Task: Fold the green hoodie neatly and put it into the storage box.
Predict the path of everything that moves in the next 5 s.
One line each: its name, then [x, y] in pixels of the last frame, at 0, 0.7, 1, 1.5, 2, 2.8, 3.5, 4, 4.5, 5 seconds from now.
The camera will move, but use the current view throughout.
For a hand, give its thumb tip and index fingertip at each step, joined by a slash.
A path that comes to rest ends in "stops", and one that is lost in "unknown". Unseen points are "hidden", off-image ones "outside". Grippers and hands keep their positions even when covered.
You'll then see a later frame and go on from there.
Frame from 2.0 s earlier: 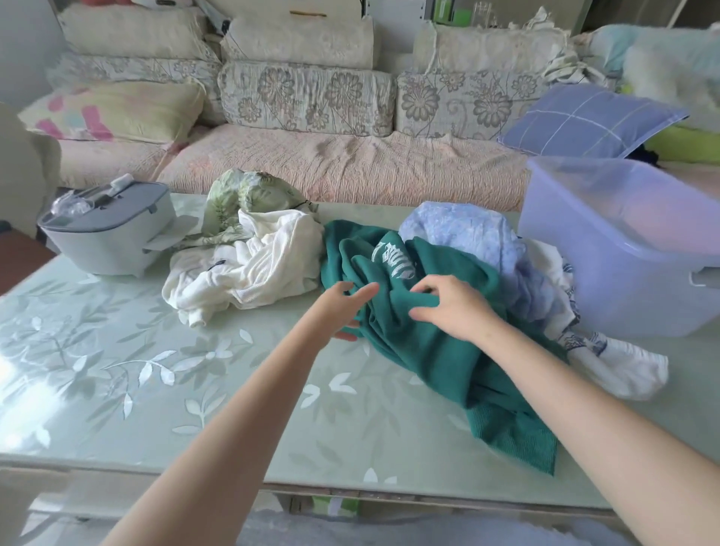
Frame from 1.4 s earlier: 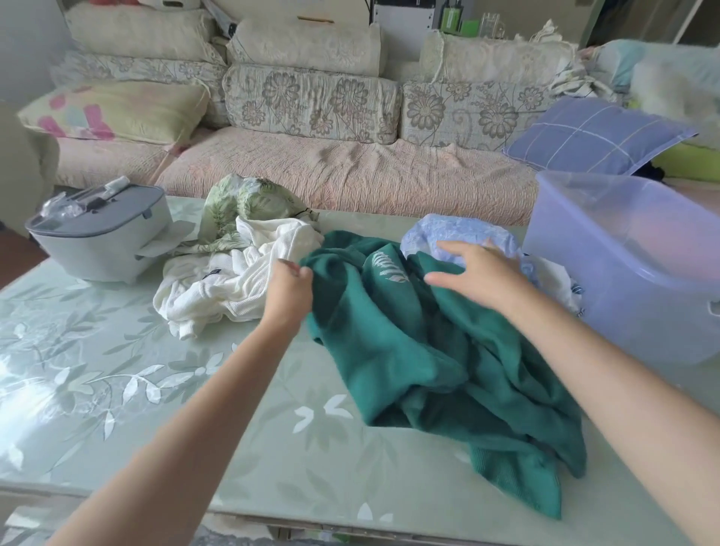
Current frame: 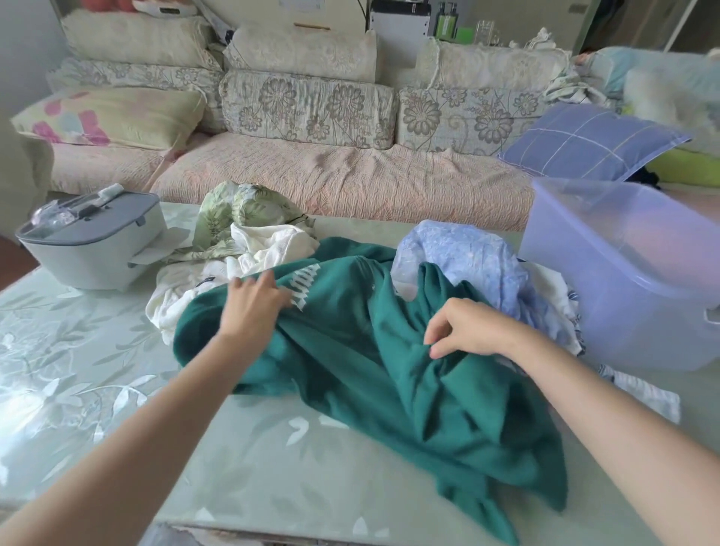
green zip hoodie: [388, 355] [359, 368] [357, 369] [340, 380] [338, 387] [335, 376] [341, 381] [357, 373] [366, 370] [371, 332]
left hand: [269, 298]/[290, 293] [316, 424]/[320, 352] [304, 388]/[305, 369] [198, 332]/[225, 342] [267, 345]/[295, 299] [299, 306]/[295, 276] [279, 311]/[275, 288] [223, 279]/[198, 252] [334, 312]/[306, 310] [304, 173]/[310, 163]
right hand: [429, 354]/[423, 345] [458, 336]/[420, 335] [380, 333]/[383, 312] [483, 327]/[461, 332] [411, 355]/[406, 332] [397, 318]/[407, 312] [388, 328]/[400, 326] [455, 291]/[480, 293] [442, 303]/[462, 291] [428, 213]/[443, 206]

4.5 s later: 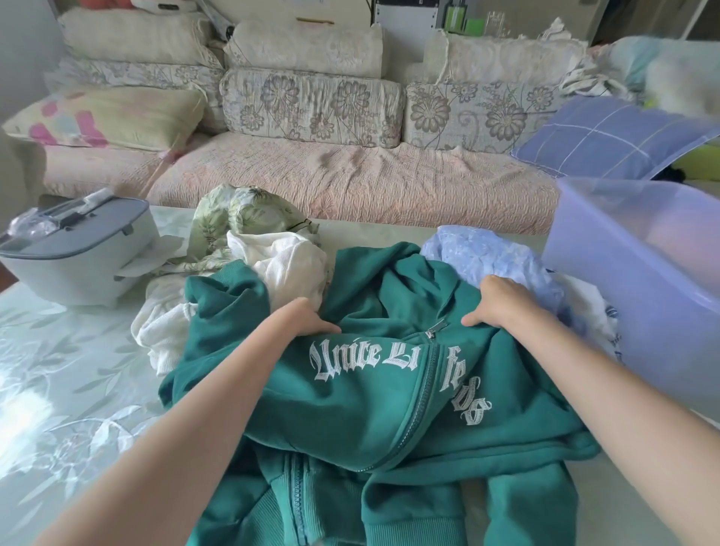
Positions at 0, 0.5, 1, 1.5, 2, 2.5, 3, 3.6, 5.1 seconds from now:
green zip hoodie: [377, 400] [383, 357] [377, 377] [370, 360] [362, 383] [358, 426] [359, 420] [380, 492] [387, 464]
left hand: [340, 331]/[309, 327] [306, 176]/[313, 164] [321, 292]/[307, 265] [300, 208]/[311, 192] [283, 301]/[279, 289] [329, 413]/[321, 396] [304, 544]/[328, 474] outside [328, 407]/[328, 366]
right hand: [462, 321]/[485, 307] [446, 220]/[462, 212] [449, 302]/[443, 278] [462, 258]/[445, 250] [473, 303]/[470, 288] [417, 497]/[405, 447] [444, 481]/[426, 480] [516, 542]/[505, 522] [418, 421]/[413, 409]

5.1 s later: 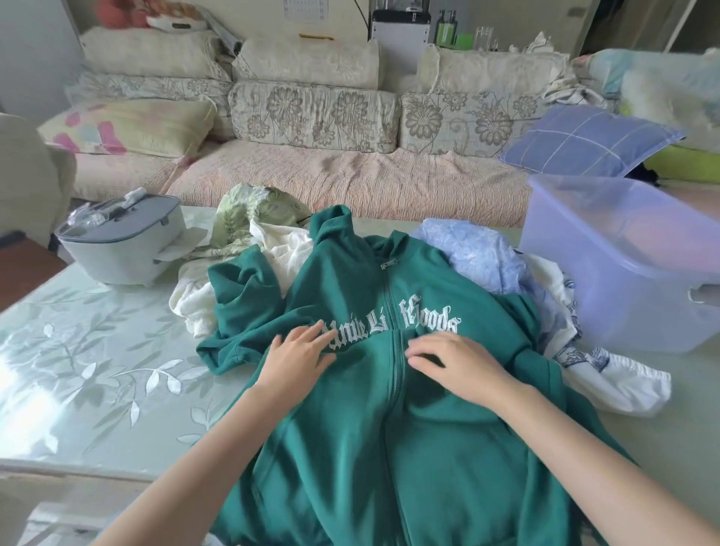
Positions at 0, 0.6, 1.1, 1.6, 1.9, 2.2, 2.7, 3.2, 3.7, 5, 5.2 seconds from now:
green zip hoodie: [382, 388] [358, 365] [360, 361] [364, 358] [371, 346] [375, 347] [370, 341] [369, 350] [374, 351] [368, 352] [373, 349]
left hand: [336, 354]/[335, 325] [301, 344]/[274, 305] [391, 373]/[383, 325] [405, 366]/[389, 319] [371, 307]/[372, 275] [344, 298]/[332, 272] [367, 303]/[366, 278] [422, 323]/[428, 304] [485, 281]/[487, 306] [483, 324]/[483, 304] [467, 284]/[465, 267]
right hand: [407, 357]/[403, 353] [397, 367]/[401, 326] [449, 302]/[458, 285] [464, 284]/[454, 275] [441, 294]/[434, 256] [403, 329]/[406, 290] [400, 321]/[401, 288] [489, 292]/[479, 274] [474, 310]/[474, 310] [556, 306]/[561, 294] [528, 287]/[533, 283]

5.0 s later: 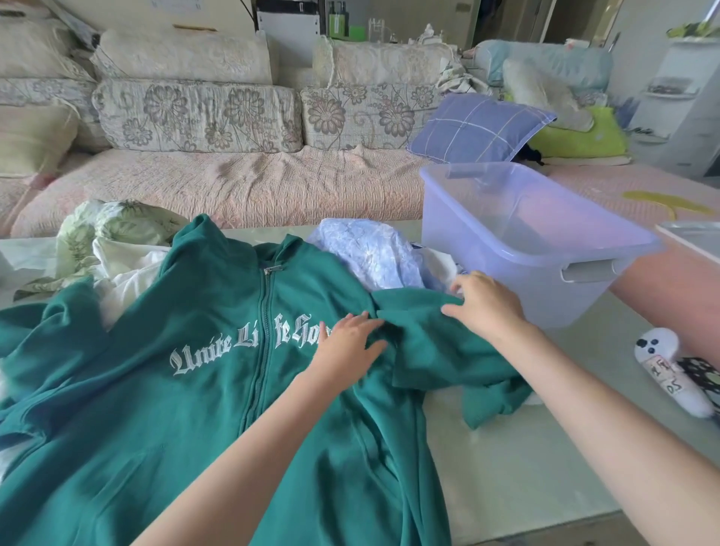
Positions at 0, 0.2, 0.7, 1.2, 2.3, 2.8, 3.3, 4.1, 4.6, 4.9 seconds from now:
green zip hoodie: [253, 394] [256, 390] [262, 369] [260, 368] [268, 374] [267, 375] [262, 388] [266, 429] [278, 412] [276, 398]
left hand: [380, 335]/[381, 312] [358, 294]/[356, 275] [366, 305]/[354, 268] [396, 324]/[377, 267] [438, 340]/[441, 310] [443, 372]/[446, 333] [399, 375]/[404, 343] [320, 440]/[295, 380] [296, 407]/[270, 373] [243, 413]/[225, 370]
right hand: [450, 304]/[454, 290] [420, 288]/[426, 282] [463, 248]/[464, 247] [422, 275]/[430, 265] [489, 308]/[511, 304] [507, 327]/[492, 314] [425, 363]/[432, 345] [399, 404]/[402, 350] [369, 427]/[375, 362] [276, 410]/[283, 358]

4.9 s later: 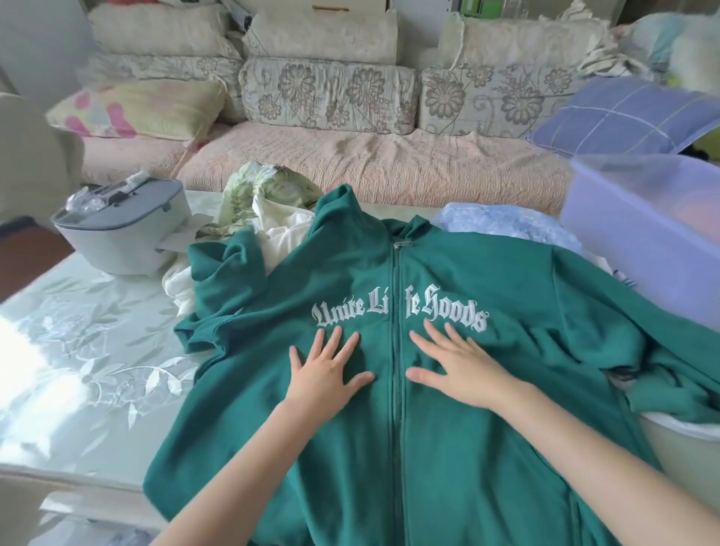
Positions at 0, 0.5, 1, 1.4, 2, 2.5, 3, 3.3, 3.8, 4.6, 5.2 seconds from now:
green zip hoodie: [397, 371] [397, 371] [387, 353] [375, 351] [365, 342] [375, 341] [338, 329] [349, 335] [360, 334] [359, 327] [365, 330]
left hand: [371, 370]/[355, 329] [238, 297]/[237, 275] [252, 299]/[243, 267] [174, 267]/[158, 258] [119, 311]/[139, 262] [188, 325]/[178, 306] [52, 254]/[62, 246] [129, 285]/[137, 277] [134, 251]/[132, 252] [187, 281]/[197, 272] [182, 309]/[160, 324]
right hand: [407, 375]/[410, 329] [330, 308]/[318, 294] [298, 282]/[278, 250] [287, 254]/[290, 253] [236, 272]/[253, 284] [265, 305]/[267, 279] [245, 247]/[238, 235] [216, 251]/[237, 269] [267, 291]/[259, 276] [264, 246]/[243, 233] [212, 328]/[213, 318]

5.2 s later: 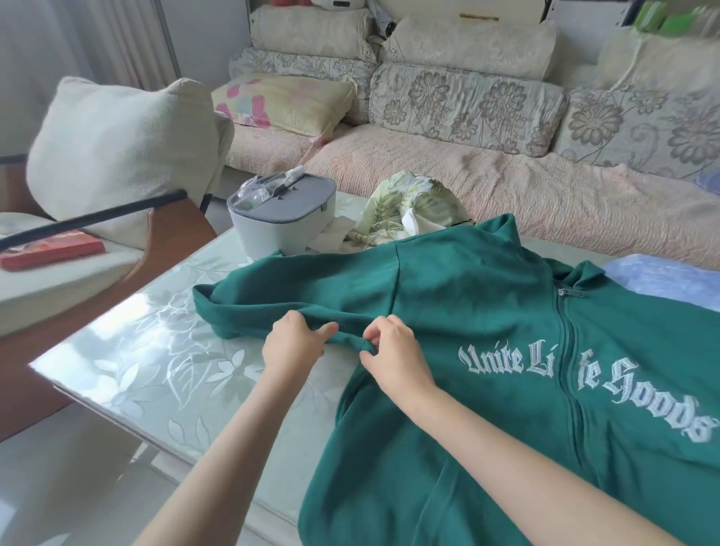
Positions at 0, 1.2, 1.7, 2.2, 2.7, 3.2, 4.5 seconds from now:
green zip hoodie: [534, 394] [542, 410] [542, 410] [528, 402] [532, 391] [539, 396] [550, 394]
left hand: [334, 319]/[310, 330] [421, 324]/[413, 292] [515, 316]/[516, 272] [505, 305]/[494, 274] [518, 225]/[486, 225] [530, 229]/[524, 244] [568, 233]/[569, 228]
right hand: [363, 349]/[365, 337] [470, 368]/[473, 330] [590, 301]/[578, 291] [594, 263]/[600, 262] [585, 246]/[586, 245] [593, 267]/[584, 281] [611, 270]/[613, 257]

